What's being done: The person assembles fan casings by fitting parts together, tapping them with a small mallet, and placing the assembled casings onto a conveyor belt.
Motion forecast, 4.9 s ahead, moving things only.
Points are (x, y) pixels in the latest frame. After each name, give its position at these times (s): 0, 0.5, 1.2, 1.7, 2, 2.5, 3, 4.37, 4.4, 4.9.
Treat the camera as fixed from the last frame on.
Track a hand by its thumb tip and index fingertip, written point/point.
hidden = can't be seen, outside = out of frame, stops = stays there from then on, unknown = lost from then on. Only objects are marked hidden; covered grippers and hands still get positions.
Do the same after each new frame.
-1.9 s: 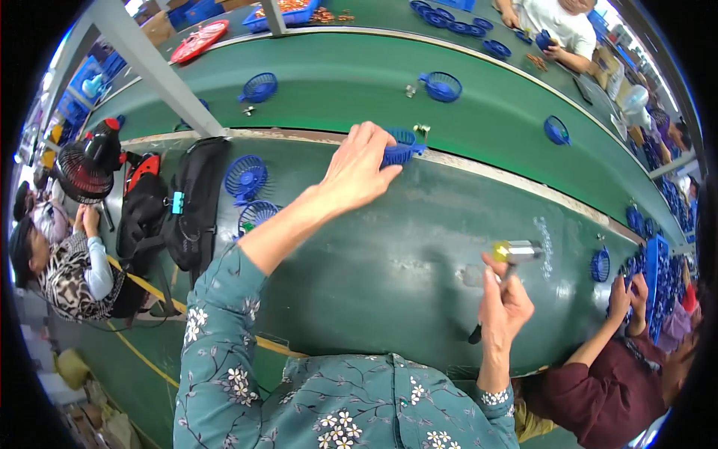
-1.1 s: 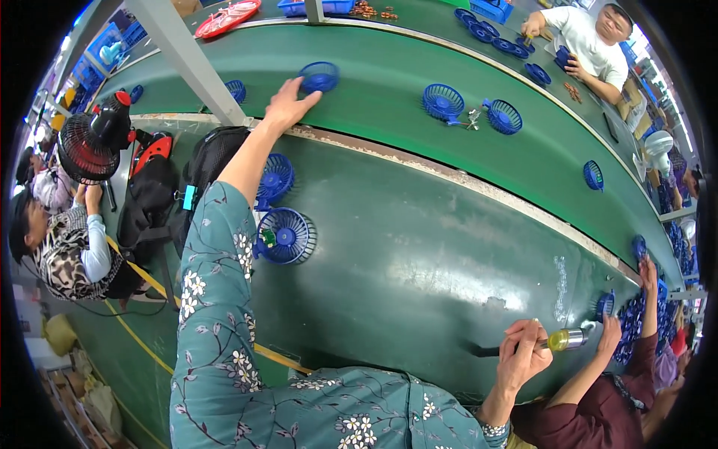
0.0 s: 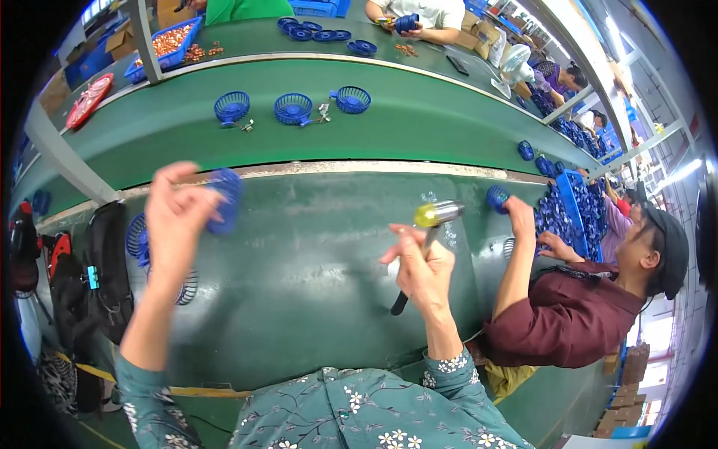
small mallet with yellow tip: (430, 237) (349, 266) (328, 245) (335, 286) (331, 290) (318, 297) (315, 303) (362, 262) (367, 259) (429, 249)
blue fan casing: (222, 200) (321, 306) (306, 300) (288, 280) (287, 275) (306, 278) (312, 280) (310, 293) (310, 294) (309, 299)
left hand: (210, 194)/(192, 168) (278, 294)/(273, 270) (304, 301)/(319, 303) (294, 290)/(311, 292) (291, 287)/(308, 287) (300, 299)/(296, 289) (301, 301)/(300, 293) (323, 321)/(327, 305) (324, 321)/(328, 304) (313, 327)/(318, 310)
right hand: (398, 237)/(386, 233) (335, 280)/(341, 288) (323, 247)/(326, 274) (320, 301)/(325, 295) (326, 320)/(327, 307) (330, 319)/(330, 303) (332, 321)/(331, 305) (365, 275)/(368, 261) (370, 276)/(373, 260) (420, 257)/(424, 261)

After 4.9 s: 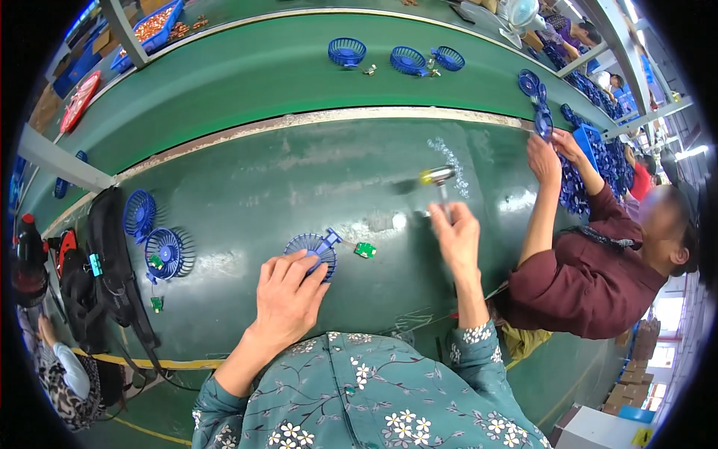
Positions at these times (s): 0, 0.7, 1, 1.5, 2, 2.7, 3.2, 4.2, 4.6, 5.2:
small mallet with yellow tip: (444, 200) (428, 190) (387, 217) (372, 224) (370, 237) (370, 229) (401, 211) (370, 199) (354, 188) (332, 192)
blue fan casing: (311, 256) (306, 260) (315, 271) (324, 279) (314, 280) (310, 263) (262, 75) stops
blue fan casing: (139, 213) (139, 213) (139, 213) (139, 213) (139, 213) (139, 213) (139, 213) (340, 226) (331, 223) (304, 226)
left hand: (321, 287)/(324, 268) (330, 284)/(305, 236) (329, 294)/(313, 242) (341, 303)/(329, 248) (336, 299)/(314, 243) (339, 281)/(312, 234) (214, 168)/(196, 150) (287, 254)/(275, 227) (304, 252)/(333, 267) (308, 247)/(326, 251)
right hand: (435, 208)/(439, 213) (418, 202)/(420, 202) (371, 233)/(360, 235) (357, 240)/(345, 253) (347, 258)/(341, 247) (358, 249)/(366, 258) (377, 223)/(376, 219) (353, 207)/(350, 220) (336, 196)/(335, 205) (322, 209)/(328, 217)

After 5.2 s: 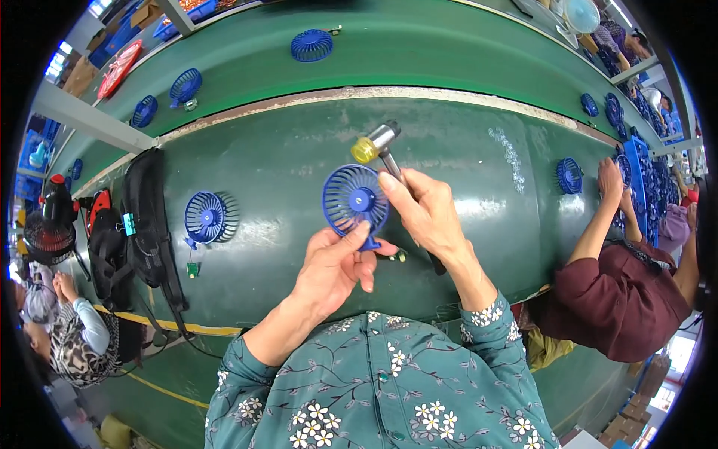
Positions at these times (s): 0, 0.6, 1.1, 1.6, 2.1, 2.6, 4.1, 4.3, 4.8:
small mallet with yellow tip: (393, 169) (387, 228) (367, 244) (432, 196) (421, 198) (481, 200) (431, 206) (441, 204) (439, 202)
blue fan casing: (356, 201) (340, 197) (352, 198) (366, 225) (367, 225) (361, 231) (390, 252) (387, 250) (380, 234)
left hand: (363, 223)/(380, 230) (348, 219)/(361, 217) (356, 223)/(364, 226) (363, 250)/(364, 242) (383, 259)/(389, 241) (369, 265)/(377, 247) (389, 274)/(385, 219) (388, 273)/(382, 217) (388, 261)/(373, 203)
right hand: (382, 185)/(386, 194) (387, 246)/(395, 236) (381, 253)/(377, 238) (394, 218)/(399, 219) (425, 212)/(434, 204) (477, 215)/(484, 208) (415, 216)/(402, 226) (419, 217)/(406, 224) (408, 221)/(406, 215)

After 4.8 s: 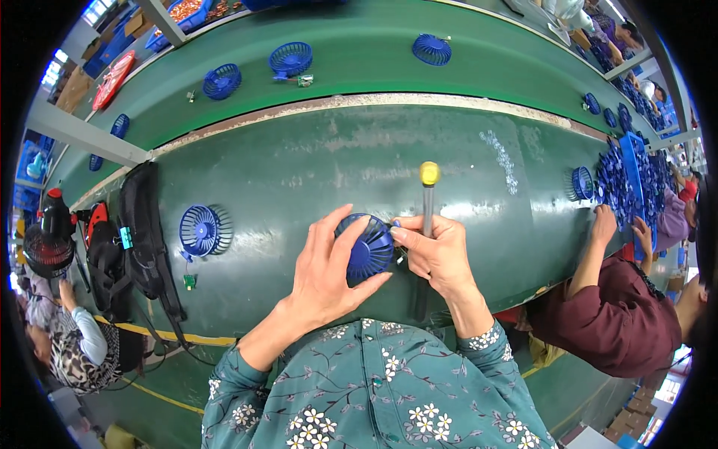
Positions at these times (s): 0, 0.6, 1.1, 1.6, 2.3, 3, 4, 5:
small mallet with yellow tip: (429, 211) (500, 226) (458, 185) (418, 185) (384, 171) (379, 233) (420, 178) (521, 194)
blue fan casing: (365, 248) (498, 58) stops
blue fan casing: (222, 81) (233, 69) (283, 115) (348, 221) (335, 225) (340, 209) (363, 235) (353, 243)
left hand: (379, 271)/(361, 214) (276, 88)/(262, 73) (340, 131)/(320, 141) (318, 204)/(319, 183) (355, 240)/(370, 239) (348, 229)/(351, 220) (381, 267)/(380, 244) (356, 266)/(356, 250)
right hand: (398, 231)/(396, 225) (482, 196)/(463, 206) (431, 186)/(419, 186) (394, 201)/(391, 211) (370, 187)/(385, 211) (383, 262)/(385, 241) (400, 210)/(405, 215) (511, 200)/(515, 203)

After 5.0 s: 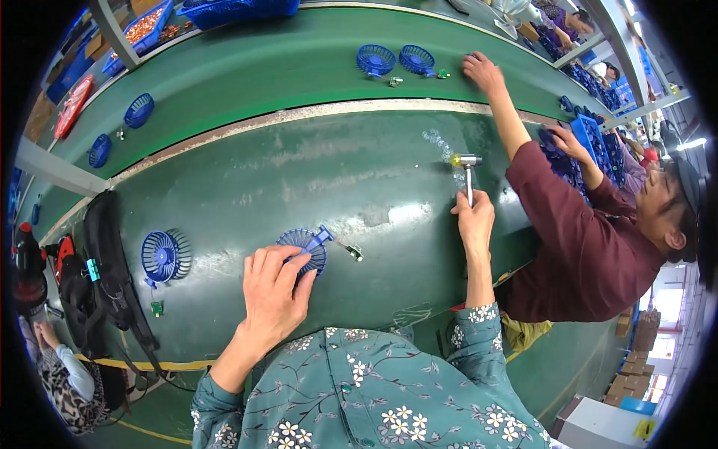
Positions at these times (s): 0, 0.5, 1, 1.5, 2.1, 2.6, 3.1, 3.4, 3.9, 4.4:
small mallet with yellow tip: (469, 186) (449, 186) (363, 208) (367, 210) (412, 193) (427, 211) (331, 198) (350, 188) (323, 177) (326, 224)
blue fan casing: (301, 253) (299, 254) (308, 268) (298, 267) (213, 120) (246, 63) stops
blue fan casing: (100, 150) (100, 150) (100, 150) (100, 150) (100, 150) (133, 132) (243, 223) (281, 235) (270, 227) (267, 209)
left hand: (309, 276)/(307, 260) (323, 272)/(306, 236) (327, 286)/(315, 240) (330, 282)/(313, 235) (260, 138)/(244, 115) (146, 141)/(139, 137) (284, 193)/(293, 196) (257, 227)/(259, 212) (302, 239)/(322, 239) (287, 227)/(306, 231)
right hand: (460, 193)/(464, 196) (438, 199)/(447, 204) (351, 225)/(340, 235) (348, 232)/(335, 236) (384, 191)/(379, 197) (393, 196)/(376, 213) (307, 223)/(315, 199) (330, 209)/(334, 224) (305, 193)/(327, 218) (310, 252)/(315, 248)

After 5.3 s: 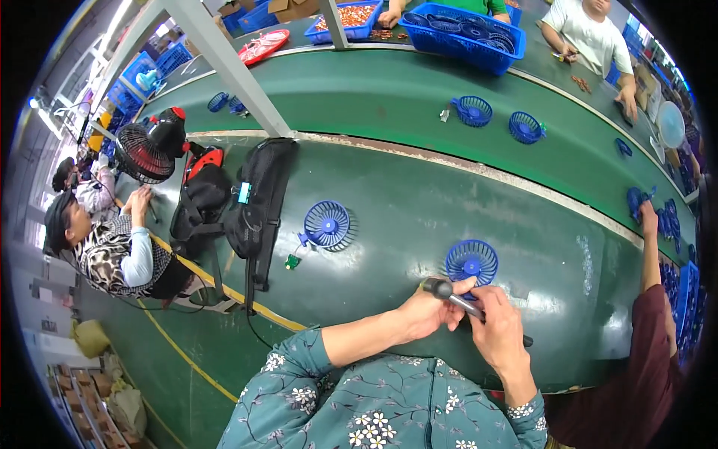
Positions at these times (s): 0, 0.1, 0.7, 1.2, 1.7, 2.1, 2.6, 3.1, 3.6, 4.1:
small mallet with yellow tip: (464, 304) (464, 300) (507, 265) (516, 297) (598, 290) (607, 287) (524, 277) (528, 280) (541, 269) (507, 270)
blue fan casing: (471, 264) (471, 265) (472, 281) (474, 287) (470, 292) (467, 294) (474, 305) (474, 303) (476, 239) (439, 117)
left hand: (469, 279)/(468, 292) (465, 272)/(466, 293) (468, 318)/(483, 299) (464, 316)/(476, 302) (457, 305)/(468, 291) (464, 317)/(467, 270) (465, 326)/(485, 278) (471, 327)/(483, 277) (474, 248)/(465, 219) (369, 231)/(345, 199)
right hand: (473, 310)/(475, 294) (475, 306)/(475, 294) (502, 284)/(511, 291) (520, 313)/(520, 309) (589, 294)/(587, 296) (588, 293)/(588, 294) (511, 289)/(499, 292) (508, 293)/(495, 292) (518, 280)/(520, 275) (490, 282)/(484, 281)

